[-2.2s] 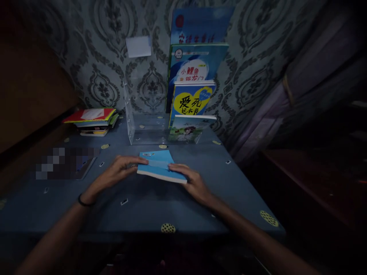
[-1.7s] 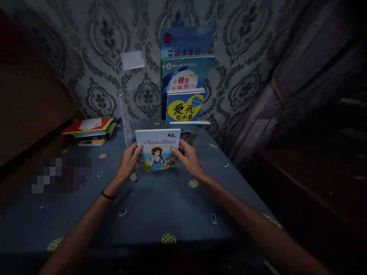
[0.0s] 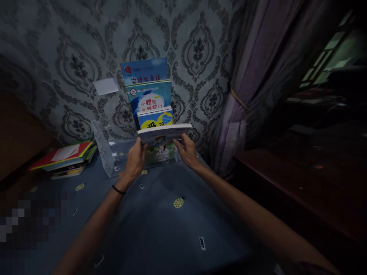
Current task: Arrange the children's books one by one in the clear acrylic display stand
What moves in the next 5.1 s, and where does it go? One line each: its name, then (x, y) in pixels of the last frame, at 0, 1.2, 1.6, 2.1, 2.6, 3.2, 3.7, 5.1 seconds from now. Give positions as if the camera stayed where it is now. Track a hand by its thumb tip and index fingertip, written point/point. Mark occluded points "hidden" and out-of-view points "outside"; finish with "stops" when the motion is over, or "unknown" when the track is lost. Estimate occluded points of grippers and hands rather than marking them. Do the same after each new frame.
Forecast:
light blue book with girl in straw hat: (163, 138) (164, 146) stops
dark blue book with gold title: (28, 218) (28, 218) (28, 218) (28, 218) (28, 218) (28, 218) (28, 218) (47, 218)
left hand: (145, 144)/(146, 142) (150, 151)/(148, 152) (149, 152)/(146, 154) (148, 152)/(146, 153) (148, 152)/(146, 153) (148, 152)/(145, 153) (147, 152)/(145, 153) (26, 218)/(23, 216)
right hand: (174, 138)/(172, 137) (174, 144)/(174, 139) (175, 142)/(172, 138) (175, 142)/(172, 142) (176, 143)/(172, 143) (176, 144)/(172, 143) (177, 147)/(173, 143) (161, 177)/(160, 179)

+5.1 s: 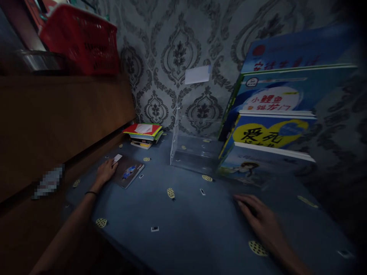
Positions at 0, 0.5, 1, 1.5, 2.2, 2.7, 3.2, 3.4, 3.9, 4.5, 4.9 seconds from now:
dark blue book with gold title: (125, 170) (185, 218) (188, 211) (195, 216) (210, 226) (217, 231) (216, 230) (216, 230) (215, 235) (250, 239) (245, 216)
left hand: (117, 163)/(115, 161) (169, 193)/(167, 181) (184, 202)/(174, 192) (186, 197)/(182, 193) (194, 195)/(193, 196) (200, 202)/(206, 199) (190, 199)/(193, 190) (191, 201)/(190, 190) (203, 263)/(209, 228) (209, 223)/(205, 223) (203, 181)/(199, 194)
right hand: (237, 200)/(231, 200) (232, 205)/(223, 202) unknown

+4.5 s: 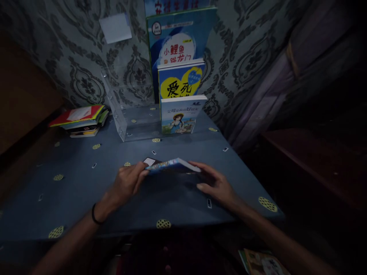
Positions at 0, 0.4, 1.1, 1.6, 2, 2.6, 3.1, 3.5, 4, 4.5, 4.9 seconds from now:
dark blue book with gold title: (170, 166) (160, 153) (170, 169) (170, 169) (170, 170) (169, 168) (169, 166) (166, 168) (167, 169) (168, 169) (153, 175)
left hand: (147, 171)/(149, 173) (139, 142)/(142, 154) (153, 159)/(151, 152) (152, 161)/(152, 152) (153, 160)/(153, 152) (179, 171)/(185, 164) (178, 184)/(193, 186) (165, 173)/(172, 167) (165, 174)/(172, 167) (153, 161)/(154, 151) (154, 152)/(155, 151)
right hand: (194, 179)/(187, 162) (177, 151)/(174, 152) (175, 152)/(174, 150) (152, 163)/(150, 147) (172, 147)/(165, 141) (174, 144)/(168, 139) (173, 148)/(166, 142) (183, 179)/(175, 168) (172, 208)/(159, 195) (175, 164)/(171, 157) (180, 155)/(174, 153)

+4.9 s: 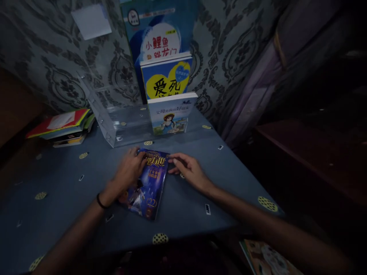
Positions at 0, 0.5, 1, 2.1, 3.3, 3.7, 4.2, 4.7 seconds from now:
dark blue book with gold title: (146, 183) (146, 179) (147, 178) (143, 173) (142, 174) (140, 175) (139, 167) (141, 167)
left hand: (146, 158)/(146, 155) (167, 168)/(162, 165) (166, 165)/(161, 166) (160, 169)/(162, 165) (142, 192)/(150, 179) (134, 212)/(140, 192) (148, 194)/(147, 182) (144, 194)/(147, 189)
right hand: (173, 159)/(167, 157) (174, 148)/(167, 145) (175, 148)/(168, 144) (175, 146)/(169, 145) (167, 168)/(162, 168) (166, 166)/(161, 166) (157, 161)/(151, 160) (154, 176)/(144, 177)

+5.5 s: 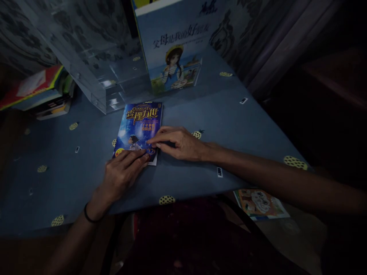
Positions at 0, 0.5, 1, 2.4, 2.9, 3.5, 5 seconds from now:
dark blue book with gold title: (139, 134) (139, 134) (137, 134) (140, 141) (141, 132) (148, 116) (178, 13)
left hand: (145, 162)/(150, 158) (145, 163)/(150, 157) (143, 164)/(149, 157) (125, 128)/(128, 127) (113, 118)/(124, 108) (124, 124)/(132, 114) (150, 42)/(144, 32)
right hand: (155, 144)/(146, 146) (156, 146)/(146, 147) (157, 169)/(151, 170) (159, 143)/(152, 138) (162, 119)/(160, 122) (179, 118)/(172, 121) (218, 6)/outside

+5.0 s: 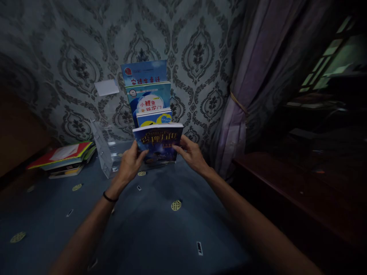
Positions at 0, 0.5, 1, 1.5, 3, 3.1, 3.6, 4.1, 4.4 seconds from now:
left hand: (147, 150)/(145, 145) (150, 145)/(148, 142) (151, 149)/(148, 148) (149, 153)/(144, 152) (148, 152)/(146, 153) (148, 152)/(145, 153) (148, 152)/(145, 152) (129, 152)/(133, 150) (127, 153)/(133, 150)
right hand: (172, 146)/(170, 141) (173, 139)/(172, 137) (173, 144)/(174, 140) (174, 148)/(173, 142) (172, 148)/(170, 144) (172, 148)/(170, 143) (171, 149)/(170, 144) (173, 151)/(174, 146) (174, 157)/(176, 152)

